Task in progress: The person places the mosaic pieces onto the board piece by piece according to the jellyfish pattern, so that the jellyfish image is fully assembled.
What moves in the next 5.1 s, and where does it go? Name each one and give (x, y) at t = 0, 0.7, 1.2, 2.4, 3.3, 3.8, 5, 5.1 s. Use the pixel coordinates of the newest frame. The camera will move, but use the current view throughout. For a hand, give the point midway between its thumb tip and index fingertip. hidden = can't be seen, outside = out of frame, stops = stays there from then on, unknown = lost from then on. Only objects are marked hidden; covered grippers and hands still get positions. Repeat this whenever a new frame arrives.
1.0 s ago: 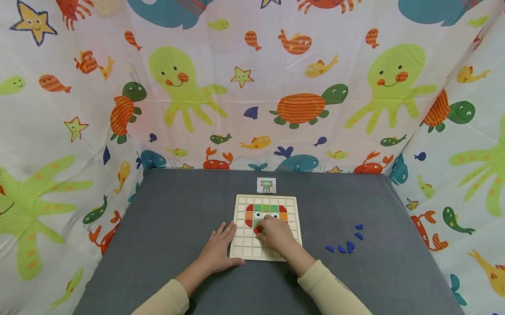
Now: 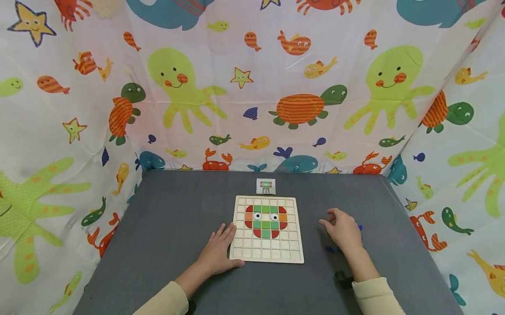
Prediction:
blue semicircle mosaic piece: (361, 227) (360, 227) (356, 225) (275, 241) stops
right hand: (324, 216) (358, 229) (352, 224) (273, 242) (286, 234) (333, 228) (355, 237) (355, 237)

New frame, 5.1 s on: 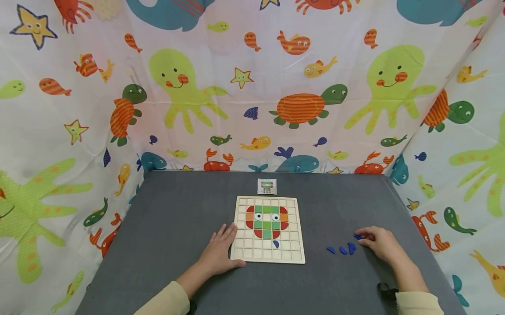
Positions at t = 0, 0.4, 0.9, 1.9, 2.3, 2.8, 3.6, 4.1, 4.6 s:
blue semicircle mosaic piece: (358, 236) (359, 238) (353, 234) (281, 250) (278, 253) stops
right hand: (357, 238) (358, 239) (351, 233) (281, 250) (278, 253) (277, 254) (277, 253) (294, 248) (346, 243)

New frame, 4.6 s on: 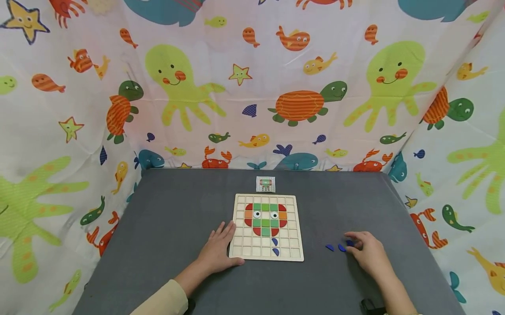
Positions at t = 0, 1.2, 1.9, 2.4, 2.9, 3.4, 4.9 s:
blue semicircle mosaic piece: (350, 242) (350, 242) (337, 234) (339, 233) (340, 231) (333, 235) (317, 228)
right hand: (344, 241) (354, 236) (339, 234) (337, 234) (338, 230) (333, 234) (314, 227)

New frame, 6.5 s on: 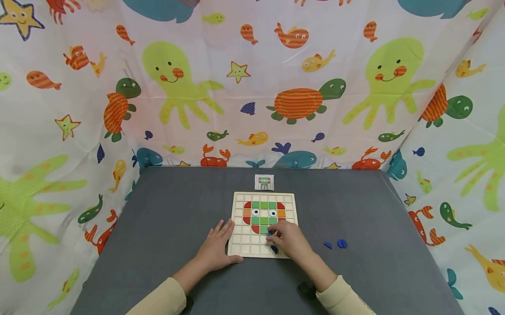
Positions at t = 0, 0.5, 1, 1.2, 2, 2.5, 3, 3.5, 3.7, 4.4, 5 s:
blue semicircle mosaic piece: (327, 245) (327, 245) (327, 245) (327, 245) (327, 246) (328, 248) (324, 248) (305, 243) (292, 243) (265, 249) (263, 248)
right hand: (268, 235) (262, 239) (261, 238) (267, 235) (326, 247) (327, 248) (323, 248) (303, 243) (290, 243) (264, 250) (261, 249)

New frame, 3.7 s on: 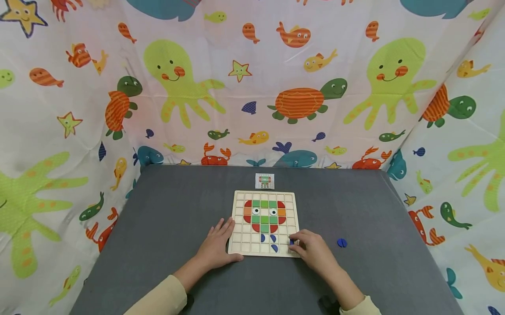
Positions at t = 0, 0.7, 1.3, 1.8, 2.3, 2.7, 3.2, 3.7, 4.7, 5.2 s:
blue semicircle mosaic piece: (292, 242) (266, 248) stops
blue semicircle mosaic piece: (344, 242) (344, 242) (344, 242) (344, 242) (344, 242) (344, 242) (344, 242) (346, 242) (319, 231) (287, 229)
right hand: (290, 242) (265, 248) (261, 248) (279, 243) (339, 240) (348, 244) (343, 243) (345, 242) (317, 229) (285, 228)

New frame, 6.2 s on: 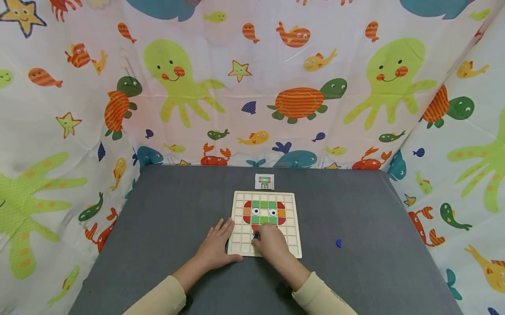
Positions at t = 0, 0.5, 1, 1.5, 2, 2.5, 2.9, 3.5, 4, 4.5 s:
blue semicircle mosaic piece: (339, 243) (339, 243) (339, 243) (339, 243) (339, 243) (339, 244) (339, 245) (342, 241) (347, 245) (353, 246)
right hand: (256, 237) (254, 237) (254, 237) (254, 237) (273, 230) (327, 235) (338, 244) (340, 242) (346, 246) (351, 247)

